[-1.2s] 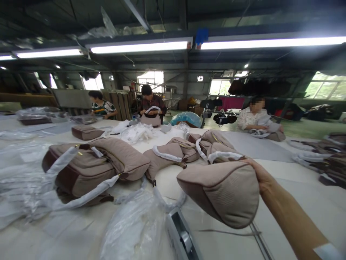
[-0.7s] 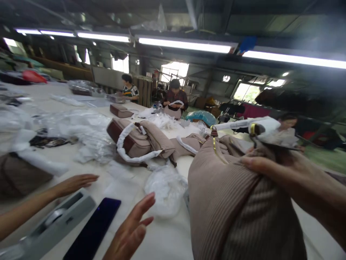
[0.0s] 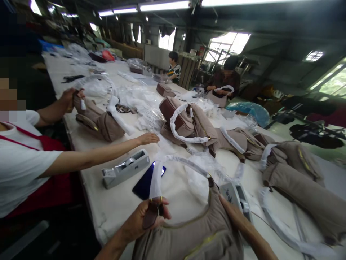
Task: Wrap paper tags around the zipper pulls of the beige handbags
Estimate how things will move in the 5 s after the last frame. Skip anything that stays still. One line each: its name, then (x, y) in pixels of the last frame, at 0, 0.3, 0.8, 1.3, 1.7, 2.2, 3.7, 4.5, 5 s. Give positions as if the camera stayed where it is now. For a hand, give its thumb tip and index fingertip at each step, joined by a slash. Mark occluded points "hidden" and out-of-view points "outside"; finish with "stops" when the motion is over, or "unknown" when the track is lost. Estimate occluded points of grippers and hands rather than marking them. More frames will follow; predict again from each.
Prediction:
beige handbag: (192, 238) (162, 239) (178, 222) (181, 229) (176, 238) (176, 238) (176, 238) (183, 227) (181, 225)
white paper tag: hidden hidden hidden (231, 184) (187, 207) (166, 216) (171, 218) (165, 198) (164, 192)
left hand: (163, 218)/(167, 202) (185, 228)/(195, 201) (192, 240)/(192, 207) (196, 204)/(197, 189) (187, 204)/(187, 205) (163, 218)/(163, 225) (166, 222)/(169, 222) (163, 201)/(163, 201) (162, 193)/(160, 194)

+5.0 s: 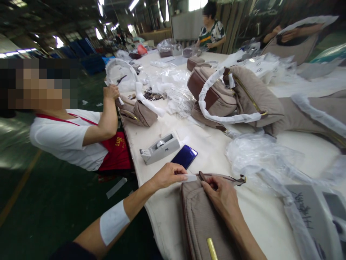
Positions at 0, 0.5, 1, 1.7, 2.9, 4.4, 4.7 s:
beige handbag: (207, 222) (209, 222) (209, 222) (211, 221) (211, 220) (194, 214) (200, 218)
white paper tag: (191, 178) (193, 175) (191, 176) (191, 174) (202, 179) (194, 184) (193, 186)
left hand: (189, 179)/(187, 179) (192, 174)/(190, 175) (194, 173)/(187, 174) (193, 171)/(188, 173) (208, 181)/(205, 179) (197, 179)/(198, 183) (200, 186)/(195, 187)
right hand: (204, 183)/(206, 187) (206, 185)/(204, 183) (205, 185)/(204, 184) (206, 186)/(205, 185) (207, 182)/(208, 189) (202, 191)/(197, 190) (203, 193)/(197, 186)

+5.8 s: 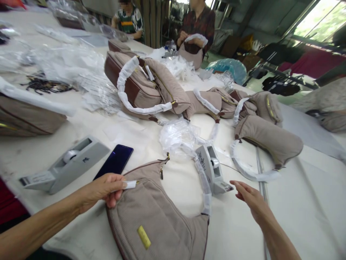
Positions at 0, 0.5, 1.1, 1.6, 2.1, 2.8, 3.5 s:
beige handbag: (154, 217) (155, 217) (153, 218) (159, 219) (145, 234) (161, 223) (156, 226)
white paper tag: (130, 185) (131, 184) (130, 184) (147, 198) (143, 199) (144, 202) (141, 203)
left hand: (131, 182)/(122, 190) (130, 181)/(121, 190) (130, 182)/(122, 190) (143, 200)/(142, 205) (142, 200)/(143, 203) (145, 202)/(141, 209) (141, 210)/(140, 213)
right hand: (235, 182)/(231, 183) (235, 189)/(238, 194) (227, 198)/(232, 203) (181, 190)/(187, 201) (142, 200)/(151, 210) (143, 202)/(146, 210) (145, 192)/(149, 189)

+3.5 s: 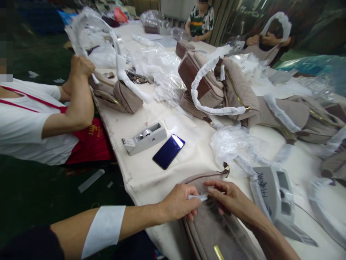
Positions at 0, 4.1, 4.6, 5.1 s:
beige handbag: (216, 227) (211, 193) (211, 200) (215, 204)
white paper tag: (200, 197) hidden (199, 169) (199, 169)
white paper tag: hidden (220, 196) (199, 184) (207, 185)
left hand: (201, 203)/(198, 205) (225, 190)/(223, 189) (199, 172)/(206, 178) (214, 187)/(212, 188)

